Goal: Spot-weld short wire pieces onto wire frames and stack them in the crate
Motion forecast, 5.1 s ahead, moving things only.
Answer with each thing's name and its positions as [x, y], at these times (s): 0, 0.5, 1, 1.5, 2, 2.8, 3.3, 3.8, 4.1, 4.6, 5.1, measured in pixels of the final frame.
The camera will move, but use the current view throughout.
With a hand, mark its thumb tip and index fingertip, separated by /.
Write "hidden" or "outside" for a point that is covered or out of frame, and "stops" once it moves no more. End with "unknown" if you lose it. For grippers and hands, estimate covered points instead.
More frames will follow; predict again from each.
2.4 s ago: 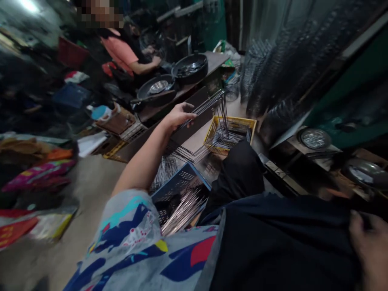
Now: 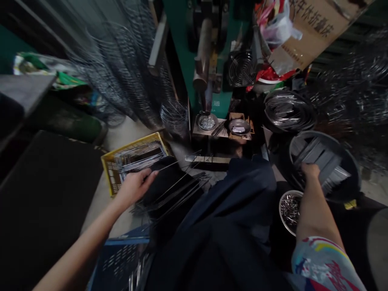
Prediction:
bundle of rectangular wire frames: [171, 188] [161, 201] [163, 207] [156, 208] [156, 214] stops
rectangular wire frame: hidden hidden hidden hidden hidden hidden hidden hidden [152, 189] [203, 158] [186, 184]
straight wire crossbar: hidden hidden hidden hidden hidden [296, 175] [291, 174] [288, 169] [279, 165] stops
left hand: [157, 173]/[149, 182] [156, 192]/[148, 198] [162, 206]/[155, 211] [151, 201]/[150, 200] [156, 165]/[154, 166] [158, 197]/[156, 182] [154, 161]/[155, 160] [148, 164]/[152, 163] [148, 163]/[151, 163] [137, 183]/[148, 176] [157, 223]/[154, 201]

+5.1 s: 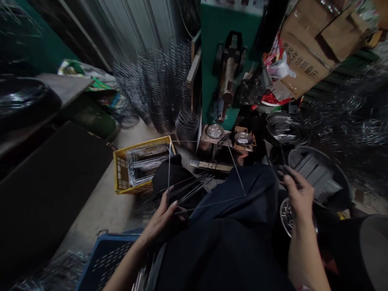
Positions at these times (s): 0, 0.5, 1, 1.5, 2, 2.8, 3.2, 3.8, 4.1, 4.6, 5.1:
rectangular wire frame: [203, 174] [205, 169] [217, 168] [220, 169] [223, 170] [219, 169] [221, 169] [225, 165] [225, 160] [225, 155] [225, 152]
straight wire crossbar: [283, 160] [268, 159] [259, 162] [236, 166] [234, 166] [237, 165] [235, 165] [223, 165] [225, 160] [225, 155] [225, 152]
left hand: [180, 200]/[173, 187] [172, 202]/[165, 188] [192, 192]/[183, 179] [189, 195]/[181, 180] [192, 195]/[183, 180] [189, 195]/[181, 179] [189, 195]/[182, 180] [192, 191]/[185, 176] [193, 185]/[186, 172] [193, 179]/[186, 167] [194, 177]/[186, 164]
right hand: [285, 177]/[285, 167] [271, 193]/[269, 176] [261, 208]/[258, 190] [240, 202]/[235, 186] [236, 199]/[230, 185] [241, 198]/[235, 184] [237, 198]/[232, 184] [227, 203]/[222, 186] [228, 199]/[222, 183] [228, 193]/[222, 177] [229, 189]/[222, 173]

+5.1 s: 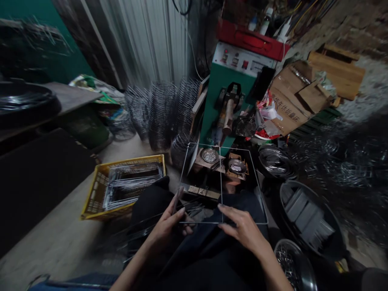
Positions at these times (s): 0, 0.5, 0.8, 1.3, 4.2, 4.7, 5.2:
rectangular wire frame: [221, 183] [221, 172] [218, 143] [217, 131] hidden hidden [223, 184]
straight wire crossbar: [221, 183] [221, 172] [218, 143] [217, 131] hidden hidden [226, 188]
left hand: [185, 209]/[178, 191] [191, 199]/[184, 182] [195, 157]/[190, 147] [196, 143]/[191, 136] unknown
right hand: [222, 226]/[216, 207] [221, 210]/[218, 194] [218, 166]/[220, 157] [222, 149]/[226, 151] unknown

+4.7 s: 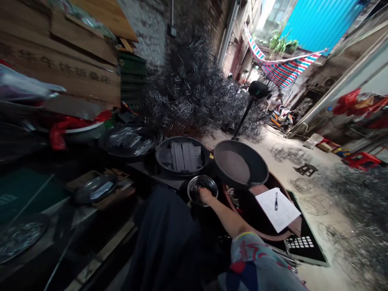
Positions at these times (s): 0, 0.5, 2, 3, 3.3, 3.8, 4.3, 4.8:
short wire piece: hidden [179, 187] outside outside outside outside outside outside
right hand: [196, 196]/[197, 192] [177, 187]/[177, 188] outside outside outside outside outside outside

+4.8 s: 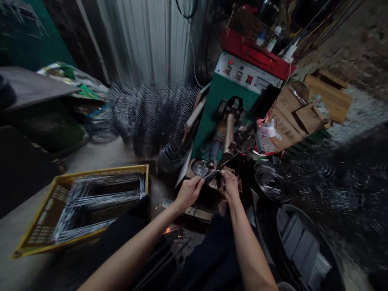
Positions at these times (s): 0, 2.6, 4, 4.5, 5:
rectangular wire frame: hidden hidden [151, 251] [187, 264] [223, 277]
left hand: [204, 181]/[199, 190] [129, 225]/[129, 216] [166, 211]/[162, 216] unknown
right hand: [222, 171]/[222, 174] [245, 232]/[247, 236] unknown

